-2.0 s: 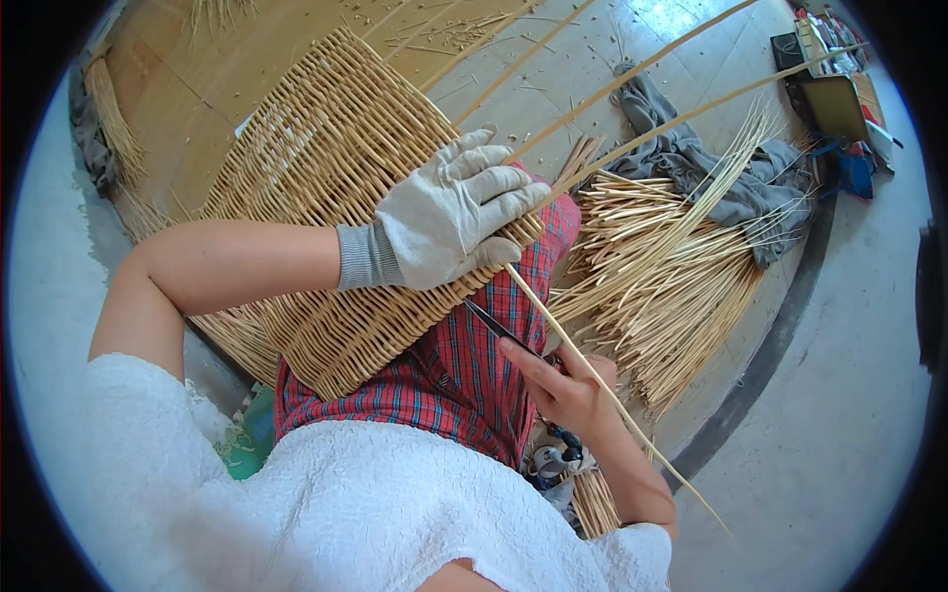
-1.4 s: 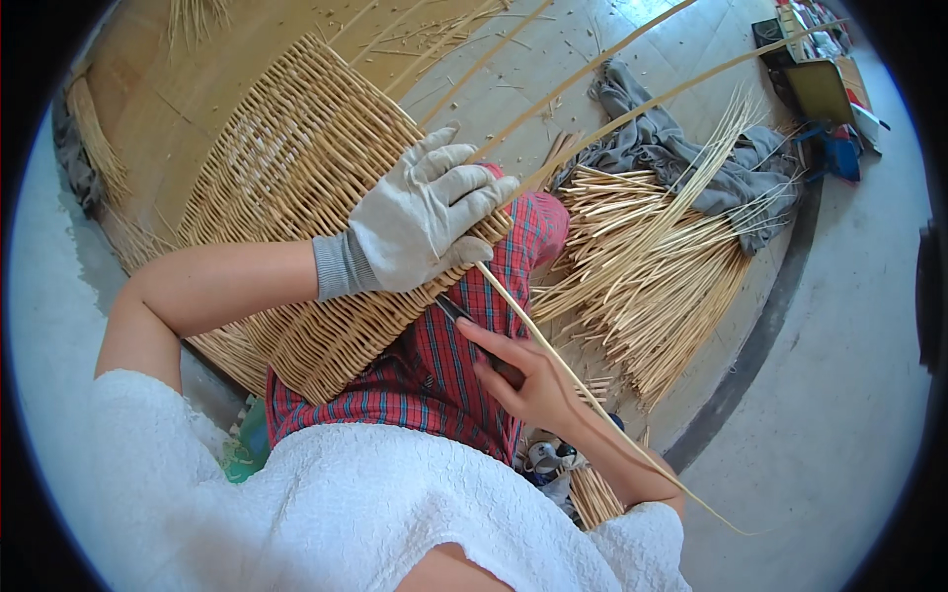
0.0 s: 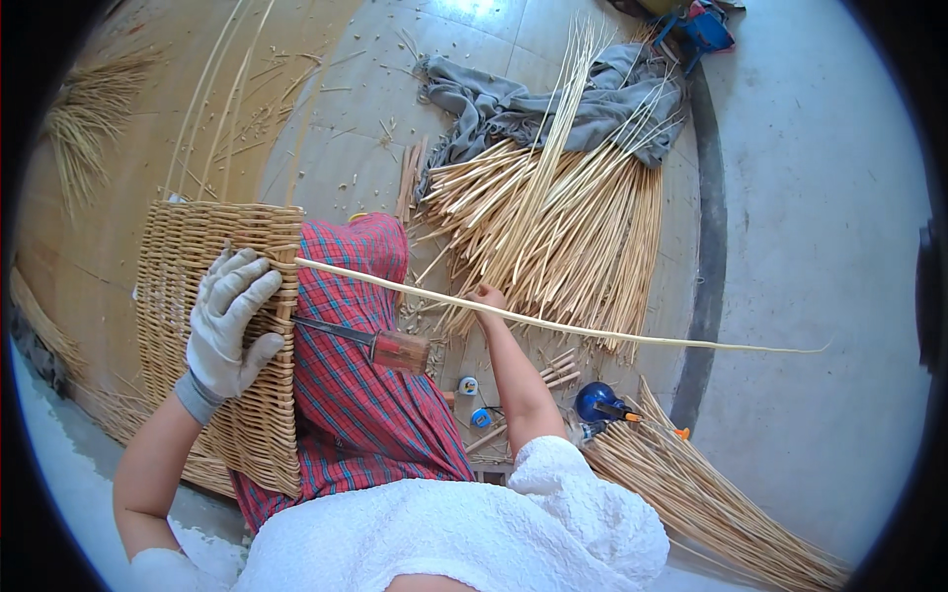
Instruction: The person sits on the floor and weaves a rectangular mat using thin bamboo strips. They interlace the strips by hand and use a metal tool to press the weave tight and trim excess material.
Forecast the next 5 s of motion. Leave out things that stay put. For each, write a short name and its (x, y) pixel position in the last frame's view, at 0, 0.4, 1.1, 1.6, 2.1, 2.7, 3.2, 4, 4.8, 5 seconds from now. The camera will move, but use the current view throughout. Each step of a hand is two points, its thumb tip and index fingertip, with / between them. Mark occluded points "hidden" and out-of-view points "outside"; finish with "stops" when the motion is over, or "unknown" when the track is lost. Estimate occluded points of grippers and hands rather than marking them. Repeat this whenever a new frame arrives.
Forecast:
woven rectangular mat: (222, 329) (216, 339) (210, 322) (212, 322) (208, 329) (208, 338) (205, 336) (206, 331) (212, 312) (208, 321)
wooden-handled knife: (370, 342) (372, 337) (386, 348) (374, 324) (434, 334) (457, 314) (398, 399) (386, 401) (375, 395) (364, 387)
thin bamboo strip: hidden (511, 386) (531, 356) (516, 297) (510, 364) (509, 373) (543, 387) (491, 371) (493, 350) (498, 352)
left hand: (283, 339)/(271, 276) (288, 375)/(271, 288) (296, 385)/(282, 302) (295, 384)/(280, 307) (298, 381)/(286, 303) (299, 377)/(284, 301) (293, 403)/(282, 296) (293, 408)/(286, 295) (299, 413)/(300, 302) (297, 409)/(297, 302)
right hand: (465, 298)/(477, 288) (519, 356)/(524, 340) (434, 324)/(422, 318) (370, 304)/(352, 302) (430, 377)/(436, 352) (469, 313)/(431, 333) (412, 437)/(392, 387) (412, 434)/(374, 399) (386, 425)/(356, 389) (372, 406)/(336, 369)

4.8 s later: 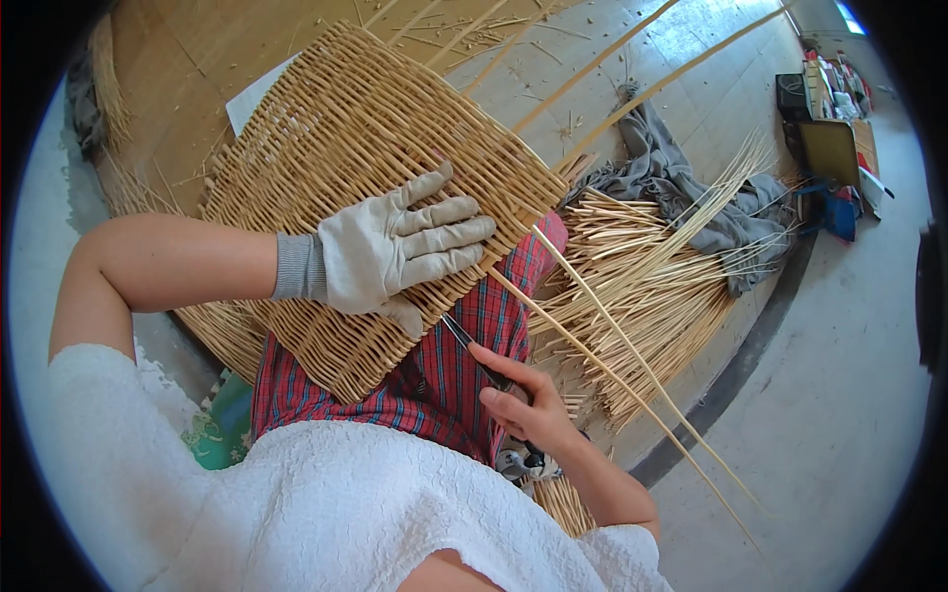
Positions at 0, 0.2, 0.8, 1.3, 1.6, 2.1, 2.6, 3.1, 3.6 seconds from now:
woven rectangular mat: (370, 192) (363, 200) (410, 195) (417, 177) (403, 184) (418, 176) (406, 175) stops
wooden-handled knife: (487, 366) (486, 355) (495, 323) (492, 336) (500, 331) (541, 350) (531, 335) (559, 313) (575, 382)
thin bamboo strip: (637, 397) (637, 399) (663, 379) (644, 372) (637, 340) (683, 389) (671, 358) (668, 351) (670, 364)
thin bamboo strip: hidden hidden hidden hidden (606, 308) (640, 433) (630, 427) (628, 408) (606, 403)
left hand: (403, 343)/(486, 250) (406, 340)/(485, 249) (414, 304)/(451, 205) (400, 309)/(430, 211) (400, 310)/(424, 217) (421, 315)/(467, 246) (420, 325)/(473, 255) (427, 321)/(476, 235) (422, 321)/(480, 251)
right hand: (482, 396)/(471, 350) (480, 374)/(470, 325) (550, 325)/(503, 291) (543, 304)/(557, 317) (572, 314)/(569, 311) (560, 363)/(582, 366) (554, 331)/(525, 308) (561, 330)/(570, 312) (601, 358)/(554, 339)

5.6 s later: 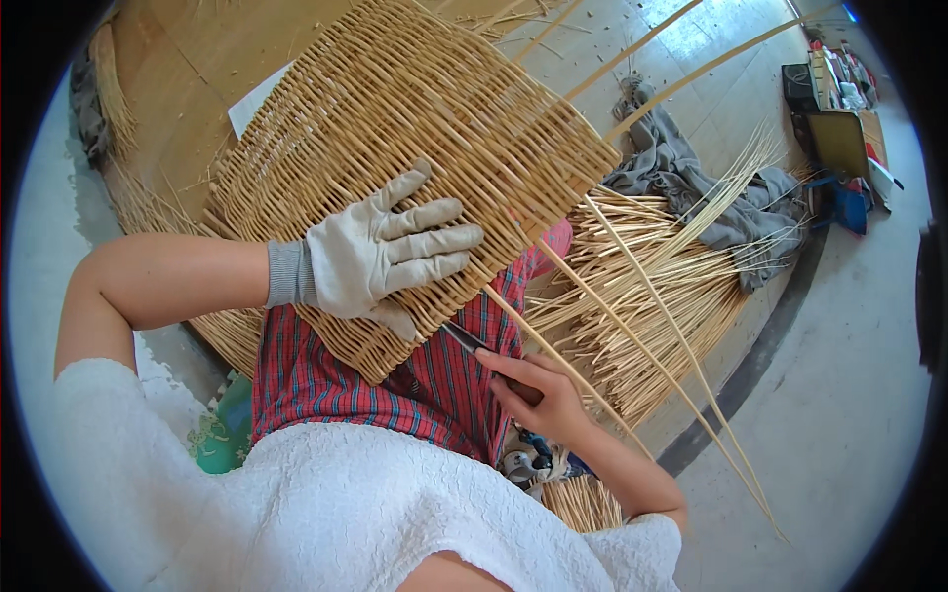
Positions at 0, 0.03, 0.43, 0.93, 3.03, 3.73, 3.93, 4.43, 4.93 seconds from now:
woven rectangular mat: (403, 170) (404, 169) (410, 175) (441, 181) (456, 187) (436, 161) (430, 158) (428, 155) (412, 167)
wooden-handled knife: (498, 367) (499, 367) (482, 360) (490, 367) (529, 355) (543, 365) (534, 357) (527, 329) (541, 385)
thin bamboo strip: (667, 374) (668, 374) (673, 379) (661, 384) (706, 358) (725, 389) (714, 378) (718, 403) (722, 384)
thin bamboo strip: (600, 403) (598, 402) (611, 419) (594, 417) (648, 405) (659, 427) (654, 423) (648, 428) (654, 414)
thin bamboo strip: hidden hidden hidden hidden (602, 456) (633, 433) (629, 459) (661, 433) (628, 421)
left hand: (389, 341)/(474, 258) (388, 344)/(473, 261) (392, 326)/(464, 243) (409, 322)/(450, 229) (432, 289)/(451, 220) (435, 315)/(459, 271) (431, 312)/(454, 267) (435, 309)/(460, 266) (427, 331)/(471, 253)
right hand: (496, 388)/(484, 351) (493, 391)/(481, 353) (485, 384)/(471, 341) (497, 381)/(463, 333) (580, 444)/(604, 443) (581, 364)/(577, 355) (551, 353)/(525, 325) (529, 338)/(512, 295) (527, 414)/(531, 389)

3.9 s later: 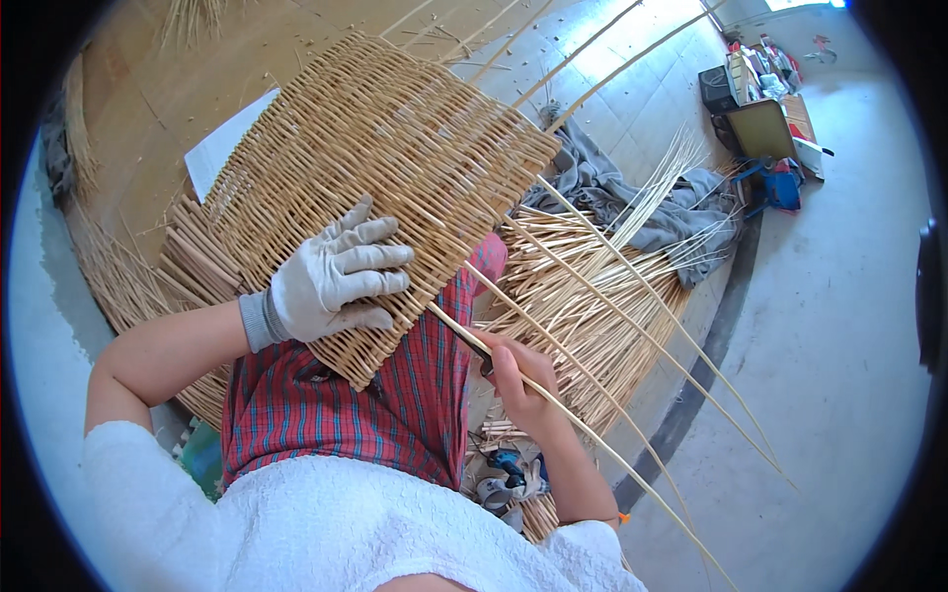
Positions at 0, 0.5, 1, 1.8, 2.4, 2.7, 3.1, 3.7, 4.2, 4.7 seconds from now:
woven rectangular mat: (373, 185) (372, 182) (359, 193) (365, 192) (377, 180) (373, 184) (377, 187) (383, 184) (377, 171) (392, 176)
wooden-handled knife: (481, 355) (473, 334) (495, 390) (459, 392) (459, 375) (453, 376) (452, 368) (453, 354) (450, 353) (471, 345)
thin bamboo strip: (655, 343) (666, 367) (662, 344) (661, 340) (641, 310) (645, 320) (659, 339) (673, 284) (656, 264) (682, 274)
thin bamboo strip: (607, 397) (604, 404) (604, 386) (605, 378) (582, 348) (585, 361) (599, 379) (623, 339) (615, 328) (640, 329)
thin bamboo strip: (592, 437) (619, 410) (581, 398) (584, 404) (559, 372) (553, 379) (571, 394) (595, 363) (590, 354) (612, 355)
left hand: (382, 325)/(400, 279) (386, 323)/(405, 278) (381, 342)/(414, 264) (376, 365)/(422, 273) (372, 364)/(429, 285) (367, 365)/(423, 280) (370, 363)/(426, 275) (331, 367)/(377, 283) (335, 368)/(382, 284) (355, 359)/(389, 265)
right hand: (496, 348)/(469, 328) (475, 340)/(455, 306) (487, 420)/(487, 396) (465, 420)/(449, 383) (462, 400)/(442, 362) (461, 394)/(439, 357) (455, 394)/(429, 357) (465, 357)/(465, 352) (490, 314)/(504, 320) (521, 437)/(537, 432)

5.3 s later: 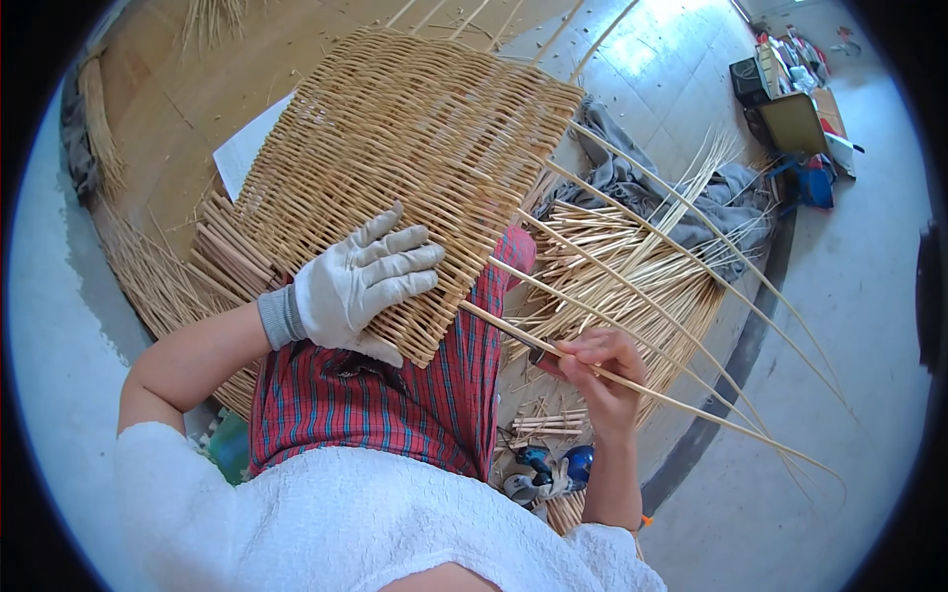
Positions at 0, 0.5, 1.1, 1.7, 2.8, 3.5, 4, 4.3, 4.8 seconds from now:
wooden-handled knife: (539, 357) (517, 340) (589, 351) (542, 366) (503, 398) (503, 375) (490, 370) (486, 371) (477, 394)
thin bamboo strip: (711, 274) (708, 277) (706, 288) (713, 301) (712, 274) (704, 246) (706, 254) (696, 248) (706, 249)
thin bamboo strip: (674, 323) (666, 329) (662, 335) (667, 343) (662, 313) (658, 297) (656, 303) (661, 309) (663, 319)
thin bamboo strip: (652, 349) (629, 342) (623, 343) (621, 339) (633, 328) (622, 311) (615, 317) (621, 319) (635, 341)
thin bamboo strip: (652, 392) (648, 378) (629, 396) (614, 376) (619, 363) (608, 354) (611, 365) (608, 363) (628, 387)
left hand: (400, 372)/(436, 273) (400, 365)/(442, 277) (400, 354)/(436, 270) (398, 357)/(436, 271) (410, 365)/(452, 265) (411, 353)/(460, 271) (401, 355)/(456, 272) (403, 354)/(431, 268) (391, 362)/(427, 267)
right hand: (565, 364)/(584, 360) (527, 328)/(494, 311) (578, 365)/(578, 352) (548, 367)/(511, 361) (508, 425)/(493, 388) (510, 404)/(486, 364) (494, 385)/(472, 350) (506, 370)/(461, 350) (529, 320)/(536, 330)

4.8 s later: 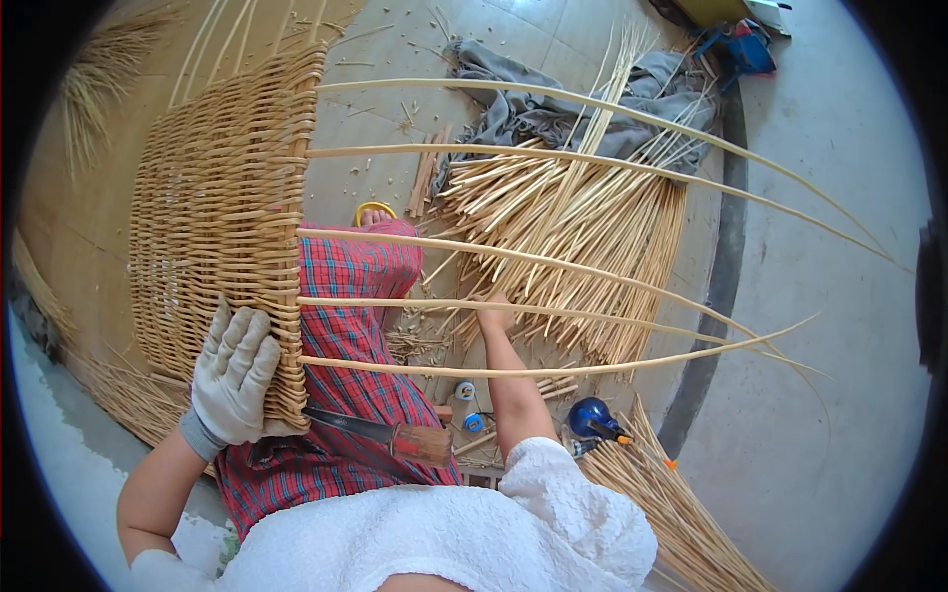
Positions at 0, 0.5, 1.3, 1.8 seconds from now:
woven rectangular mat: (225, 237) (223, 260) (218, 254) (226, 243)
wooden-handled knife: (390, 435) (404, 418) (419, 436) (395, 395)
thin bamboo strip: (622, 164) (620, 163) (657, 241) (611, 222)
thin bamboo strip: (592, 274) (617, 269) (583, 305) (541, 289)
thin bamboo strip: (563, 312) (551, 287) (548, 339) (507, 326)
thin bamboo strip: (570, 371) (540, 350) (537, 390) (515, 387)
thin bamboo strip: hidden (548, 415) (565, 471) (580, 453)
left hand: (303, 426)/(274, 336) (315, 419)/(287, 326) (329, 427)/(314, 329) (329, 419)/(322, 327)
right hand: (478, 295)/(491, 301) (547, 416)/(557, 400) (433, 426)/(427, 423) (402, 408)/(372, 376)

